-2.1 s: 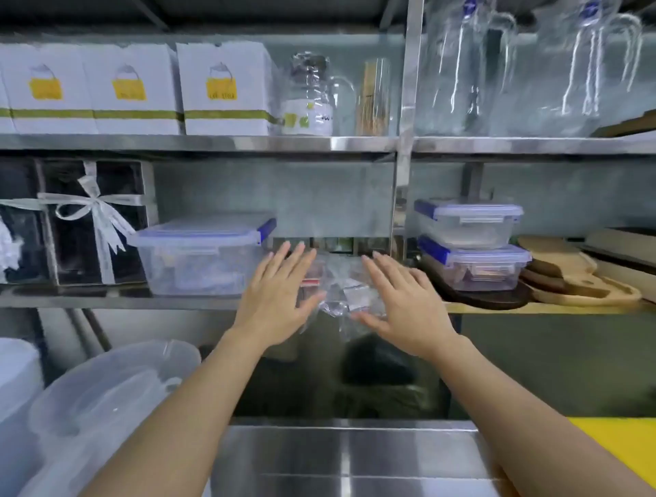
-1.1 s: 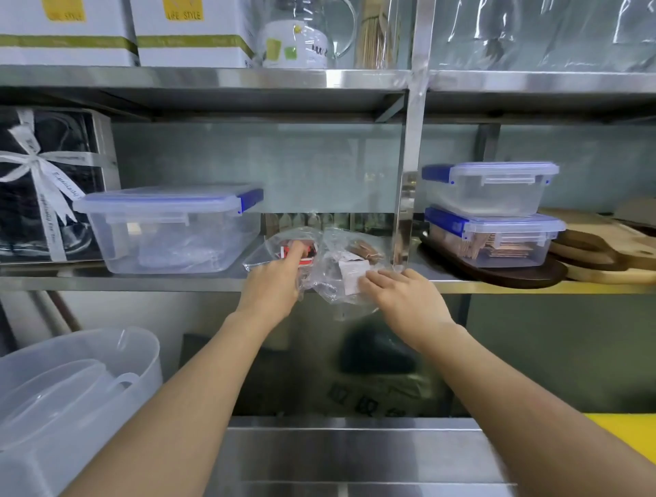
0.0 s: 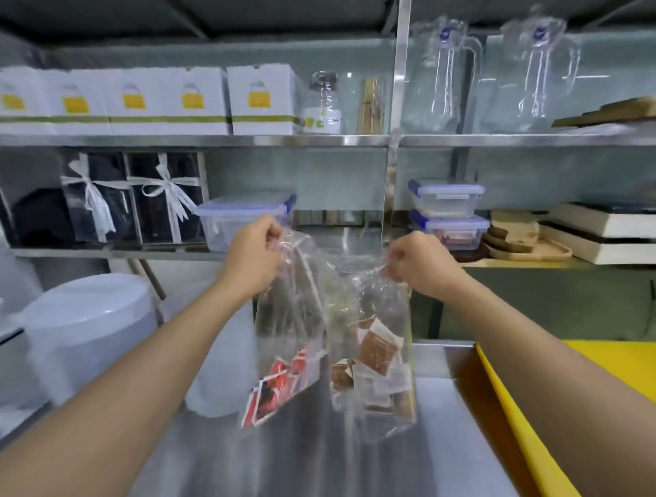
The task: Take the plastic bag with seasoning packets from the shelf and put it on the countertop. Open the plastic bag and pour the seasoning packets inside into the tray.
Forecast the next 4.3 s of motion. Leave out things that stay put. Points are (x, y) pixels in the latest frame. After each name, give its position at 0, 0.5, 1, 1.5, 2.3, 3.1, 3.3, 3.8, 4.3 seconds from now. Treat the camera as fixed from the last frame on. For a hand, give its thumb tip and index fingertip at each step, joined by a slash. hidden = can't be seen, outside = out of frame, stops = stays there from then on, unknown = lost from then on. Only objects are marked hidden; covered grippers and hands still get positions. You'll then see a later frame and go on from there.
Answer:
clear plastic bag with red seasoning packets: (287, 338) outside outside outside outside stops
clear plastic bag for brown and white packets: (371, 348) outside outside outside outside outside outside outside outside
bunch of brown and white seasoning packets: (374, 361) outside outside outside outside outside outside outside outside
left hand: (266, 249)/(283, 241) (268, 407)/(262, 413) (253, 478)/(252, 469) (250, 475)/(259, 477) outside outside outside outside (364, 492)/(376, 492)
right hand: (382, 266)/(381, 270) (391, 449)/(404, 458) outside/(376, 490) (365, 494)/(377, 493) outside/(385, 488) outside outside (457, 479)/(431, 463) outside/(381, 496)

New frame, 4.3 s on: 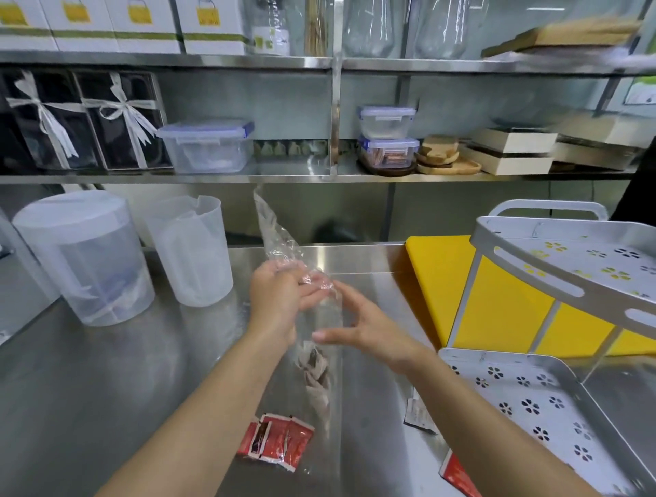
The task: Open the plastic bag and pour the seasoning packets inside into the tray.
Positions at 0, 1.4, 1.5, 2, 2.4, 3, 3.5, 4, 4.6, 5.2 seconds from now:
clear plastic bag for brown and white packets: (305, 328) (294, 314) (295, 314) (319, 315) (303, 347) (300, 332) (302, 327) (310, 334) (368, 264) (647, 153)
bunch of brown and white seasoning packets: (315, 374) (353, 338) (355, 347) (373, 338) (336, 374) (338, 351) (337, 351) (338, 360) (418, 292) outside
left hand: (301, 272)/(306, 266) (302, 230)/(294, 239) (295, 235)/(288, 246) (306, 269)/(298, 244) (317, 277)/(313, 290) (304, 266)/(302, 275) (306, 259)/(304, 250) (350, 257)/(342, 267) (411, 184)/(396, 188) outside
right hand: (310, 332)/(314, 285) (373, 308)/(366, 307) (376, 302)/(368, 304) (356, 249)/(365, 263) (361, 295)/(359, 295) (364, 258)/(367, 270) (360, 258)/(360, 269) (362, 285)/(368, 273) (436, 234)/(432, 238) outside

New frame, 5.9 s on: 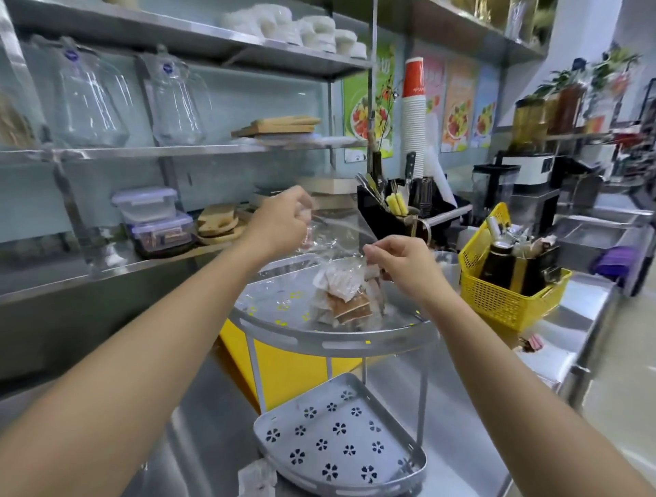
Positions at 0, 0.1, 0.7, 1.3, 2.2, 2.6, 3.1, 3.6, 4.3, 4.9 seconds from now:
clear plastic bag for brown and white packets: (328, 277) (329, 278) (340, 269) (346, 242) (333, 253) (332, 252) (329, 262) (335, 231) (360, 178) (338, 178)
bunch of brown and white seasoning packets: (346, 295) (346, 295) (355, 285) (396, 233) (375, 246) (372, 257) (365, 261) (380, 240) (401, 198) (364, 208)
left hand: (307, 215)/(314, 206) (311, 219)/(303, 183) (354, 209)/(347, 224) (352, 175)/(346, 187) (308, 204)/(298, 212) (317, 209)/(313, 187) (365, 186)/(350, 179) (348, 285)/(290, 230) (295, 172)/(300, 180) (269, 190)/(279, 197)
right hand: (363, 247)/(363, 259) (367, 246)/(365, 258) (358, 258)/(372, 265) (417, 211)/(420, 204) (384, 184)/(382, 183) (382, 184)/(385, 189) (375, 222)/(375, 230) (403, 192)/(402, 196) (445, 126)/(447, 133) (420, 107)/(418, 120)

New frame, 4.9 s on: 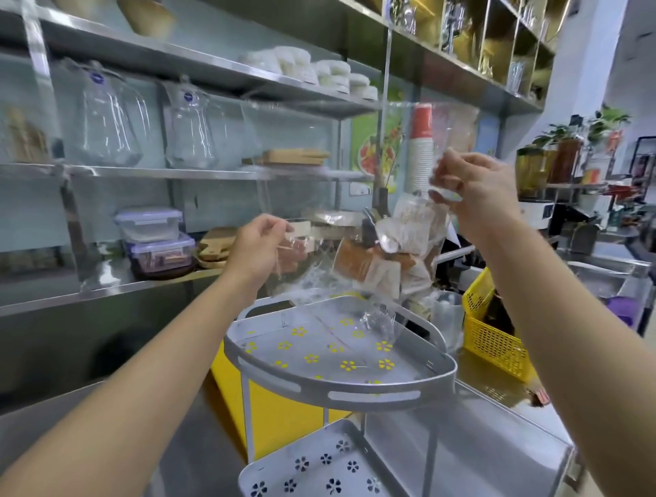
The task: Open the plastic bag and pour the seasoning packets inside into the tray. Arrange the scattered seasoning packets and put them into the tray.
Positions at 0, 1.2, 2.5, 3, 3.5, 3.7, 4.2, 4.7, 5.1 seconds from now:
clear plastic bag for brown and white packets: (354, 215) (339, 195) (317, 168) (78, 326) hidden hidden hidden hidden hidden
bunch of brown and white seasoning packets: (390, 254) (386, 243) (329, 344) stops
left hand: (281, 222)/(291, 230) (282, 219)/(290, 226) (239, 204)/(242, 214) (23, 305)/(19, 305) outside outside unknown
right hand: (441, 153)/(439, 165) (419, 166)/(408, 174) (403, 171)/(412, 178) (228, 247)/(240, 254) outside outside outside outside outside

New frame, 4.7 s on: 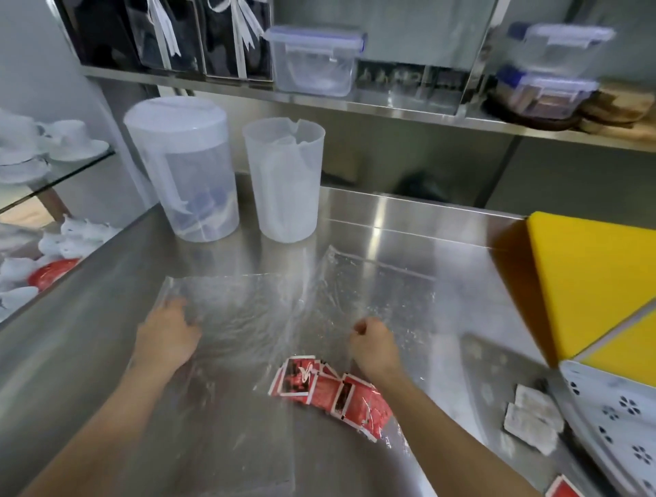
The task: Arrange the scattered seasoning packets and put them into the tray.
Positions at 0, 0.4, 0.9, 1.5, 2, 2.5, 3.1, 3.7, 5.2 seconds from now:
clear plastic bag with red seasoning packets: (348, 354) (383, 354) (377, 361) (544, 316) outside outside outside outside outside
left hand: (197, 325)/(182, 313) (334, 357)/(323, 327) (306, 344)/(293, 352) (410, 280)/(407, 288) (507, 324)/(535, 268) (582, 268)/(555, 263) outside outside outside
right hand: (354, 333)/(350, 331) (407, 363)/(434, 363) (414, 353)/(416, 359) (399, 335)/(408, 309) (524, 303)/(518, 323) (624, 314)/(609, 321) outside outside outside

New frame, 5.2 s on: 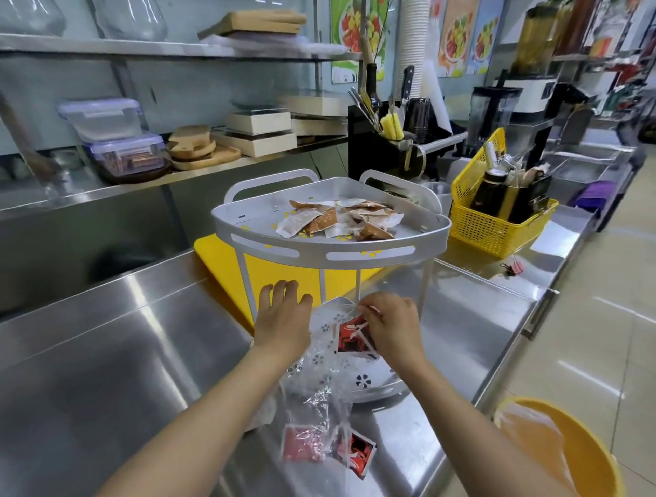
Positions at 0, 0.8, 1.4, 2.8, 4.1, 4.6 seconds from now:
clear plastic bag with red seasoning packets: (328, 369) (354, 349) (351, 334) (322, 337) (317, 320) (320, 320)
left hand: (299, 324)/(304, 301) (364, 338)/(335, 309) (400, 374)/(354, 327) (274, 288)/(263, 278) (259, 273)/(261, 279) (276, 272)/(279, 281)
right hand: (362, 303)/(359, 307) (375, 336)/(389, 341) (372, 306)/(384, 315) (362, 313)/(366, 310) (365, 327)/(379, 329) (364, 332)/(369, 334)

